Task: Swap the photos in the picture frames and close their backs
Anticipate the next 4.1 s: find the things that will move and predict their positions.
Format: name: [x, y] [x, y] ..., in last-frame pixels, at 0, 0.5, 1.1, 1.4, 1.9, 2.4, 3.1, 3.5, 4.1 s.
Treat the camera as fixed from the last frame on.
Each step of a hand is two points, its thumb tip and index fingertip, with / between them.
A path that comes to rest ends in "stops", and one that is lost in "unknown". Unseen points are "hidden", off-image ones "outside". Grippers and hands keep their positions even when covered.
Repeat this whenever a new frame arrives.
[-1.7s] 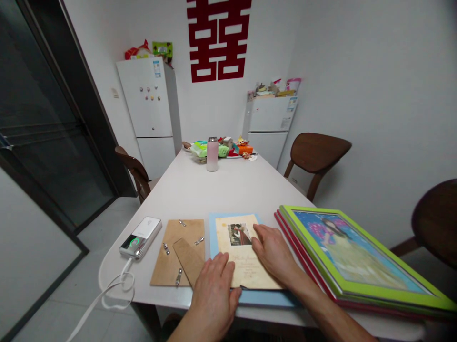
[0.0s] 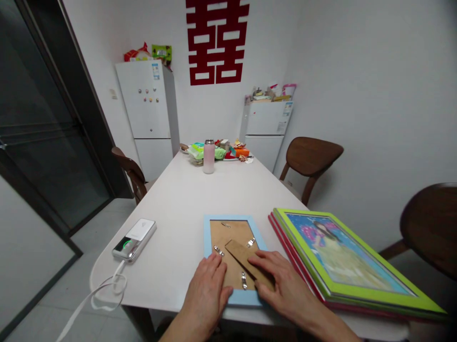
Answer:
light blue picture frame: [236, 255] [235, 252] [234, 252] [235, 251] [232, 251] [229, 250] [237, 243] [269, 230] [381, 244]
brown backing board with stand: [235, 253] [234, 251] [232, 250] [233, 250] [232, 250] [231, 250] [232, 243] [210, 204] hidden
pink portrait photo with cream paper insert: hidden hidden hidden hidden hidden hidden hidden [253, 225] [352, 239]
left hand: [228, 287]/[228, 266] [235, 308]/[229, 273] [232, 304]/[228, 284] [231, 303]/[227, 284] [229, 304]/[227, 279] [230, 305]/[228, 279] [223, 284]/[219, 277] unknown
right hand: [261, 281]/[247, 260] [250, 246]/[246, 241] [244, 277]/[237, 277] [239, 276]/[233, 279] [224, 254]/[218, 255] [217, 243]/[216, 247] [240, 215]/[237, 214] [265, 236]/[251, 232] [371, 236]/[356, 228]

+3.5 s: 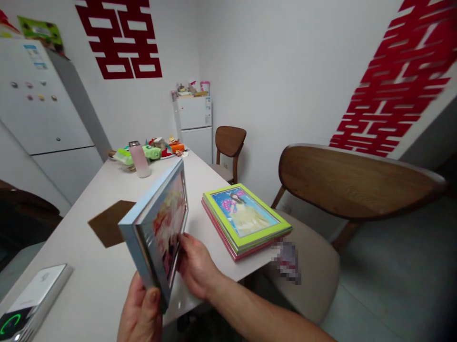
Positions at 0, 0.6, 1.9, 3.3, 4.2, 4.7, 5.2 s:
light blue picture frame: [161, 233] [244, 207] [151, 203] [146, 209] [179, 289] [175, 269] [175, 267]
brown backing board with stand: [114, 224] hidden hidden hidden [168, 290] [168, 270] [168, 268]
pink portrait photo with cream paper insert: [169, 226] [244, 204] [148, 203] [144, 208] hidden hidden hidden
lime green picture frame: [243, 213] [243, 213] [158, 227] [137, 207] stops
red picture frame: [232, 253] [232, 253] [160, 232] hidden [123, 237] stops
right hand: [180, 232]/[172, 232] [255, 196]/[249, 193] [172, 193]/[174, 188] [154, 234]/[150, 227] [192, 249]/[197, 225] [195, 246]/[189, 232] [191, 243]/[186, 238]

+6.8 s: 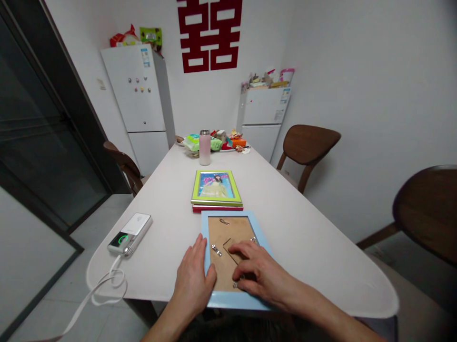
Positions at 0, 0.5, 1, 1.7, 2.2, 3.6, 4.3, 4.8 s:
light blue picture frame: [236, 256] [238, 256] [245, 257] [252, 258] [254, 256] [252, 264] stops
brown backing board with stand: [235, 253] [237, 254] [190, 248] [183, 253] [177, 256] stops
pink portrait photo with cream paper insert: hidden hidden [241, 251] [250, 255] [250, 249] [215, 253] [256, 252] [252, 253]
left hand: [208, 266]/[205, 240] [213, 263]/[205, 239] [174, 241]/[174, 238] [164, 250]/[161, 237] [291, 299]/[280, 244] [216, 298]/[223, 258] [233, 272]/[221, 240] [243, 306]/[237, 268]
right hand: [242, 284]/[235, 284] [249, 263]/[241, 247] [245, 246]/[240, 233] [271, 238]/[266, 218] [269, 233]/[270, 214] [231, 241]/[224, 227] [265, 234]/[259, 218] [267, 234]/[257, 223]

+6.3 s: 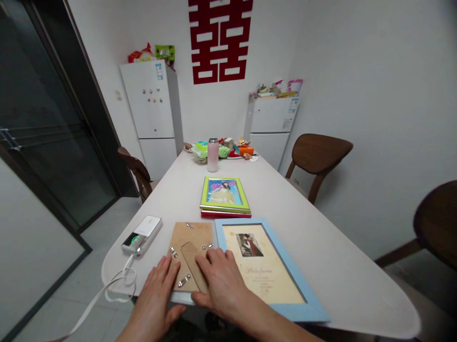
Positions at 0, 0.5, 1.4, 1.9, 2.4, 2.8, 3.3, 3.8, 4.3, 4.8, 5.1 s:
light blue picture frame: [258, 263] [258, 263] [257, 261] [258, 263] [256, 261] [255, 262] [253, 260] [254, 262] [256, 260] [298, 240] [313, 231]
brown backing board with stand: [191, 255] [214, 253] [257, 258] [258, 259] [256, 259] [255, 258] [253, 256] [253, 257] [257, 256] [289, 223] hidden
pink portrait photo with cream paper insert: [256, 260] [256, 260] hidden hidden hidden hidden hidden hidden hidden hidden [315, 226]
left hand: [175, 304]/[180, 264] [206, 294]/[204, 257] [259, 329]/[247, 274] [256, 325]/[246, 277] [252, 325]/[245, 277] [251, 325]/[245, 279] [254, 324]/[247, 288] [249, 325]/[244, 297] [263, 328]/[259, 292] [326, 297]/[296, 270] [297, 242]/[284, 230]
right hand: [198, 292]/[199, 263] [242, 283]/[224, 260] [274, 253]/[265, 247] [276, 253]/[270, 255] [268, 272]/[260, 270] [263, 297]/[253, 295] [232, 257]/[231, 263] [241, 224]/[242, 228] [262, 223]/[260, 225] [296, 250]/[282, 238] [347, 231]/[340, 220]

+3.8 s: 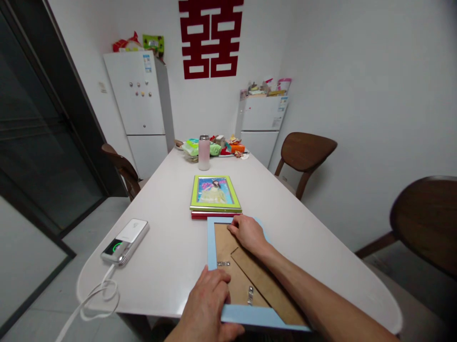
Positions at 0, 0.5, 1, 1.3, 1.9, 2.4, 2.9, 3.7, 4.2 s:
light blue picture frame: [245, 266] [246, 263] [285, 243] [301, 232] [305, 233] stops
brown backing board with stand: [243, 263] [245, 262] [264, 229] hidden hidden hidden hidden hidden hidden
lime green picture frame: [215, 193] [215, 193] [215, 193] [215, 193] [215, 193] [215, 193] [218, 215] [234, 272] [232, 266]
blue photo of woman in yellow dress with paper insert: [215, 191] [215, 191] [215, 191] [215, 191] [215, 191] [215, 191] [219, 212] hidden hidden
left hand: [239, 336]/[234, 306] [254, 338]/[250, 299] [324, 314]/[290, 279] [289, 247]/[276, 233] [292, 268]/[288, 249] [220, 219]/[216, 216] [212, 225]/[210, 217] [268, 333]/[274, 312] [266, 330]/[269, 303]
right hand: [232, 225]/[232, 229] [252, 224]/[251, 226] [288, 254]/[273, 240] [337, 231]/[329, 219] [324, 227]/[320, 223] [233, 213]/[230, 202] [230, 234]/[229, 218] [261, 262]/[253, 237] [256, 256]/[247, 246]

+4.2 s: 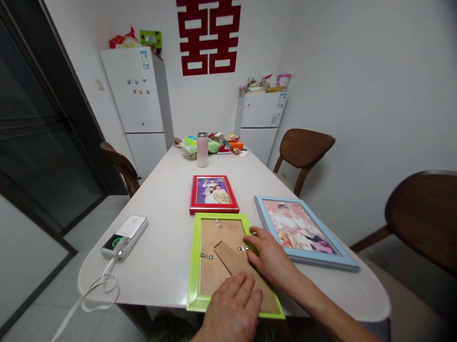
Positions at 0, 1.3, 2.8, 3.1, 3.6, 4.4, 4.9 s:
lime green picture frame: [228, 259] [226, 259] [231, 259] [234, 263] [235, 259] [245, 262] [243, 257]
brown backing board with stand: [228, 257] [223, 256] [229, 257] [219, 253] [162, 261] stops
blue photo of woman in yellow dress with paper insert: hidden hidden hidden hidden [231, 254] [245, 252] [218, 234]
left hand: [260, 318]/[263, 293] [202, 276]/[197, 248] [209, 272]/[201, 248] [208, 253]/[205, 239] [154, 251]/[158, 247] [245, 302]/[229, 255] [214, 277]/[212, 241]
right hand: [252, 250]/[243, 240] [207, 243]/[206, 246] [242, 269]/[232, 253] [234, 266]/[226, 250] [255, 254]/[254, 239] [265, 246]/[264, 222] [255, 236]/[260, 213]

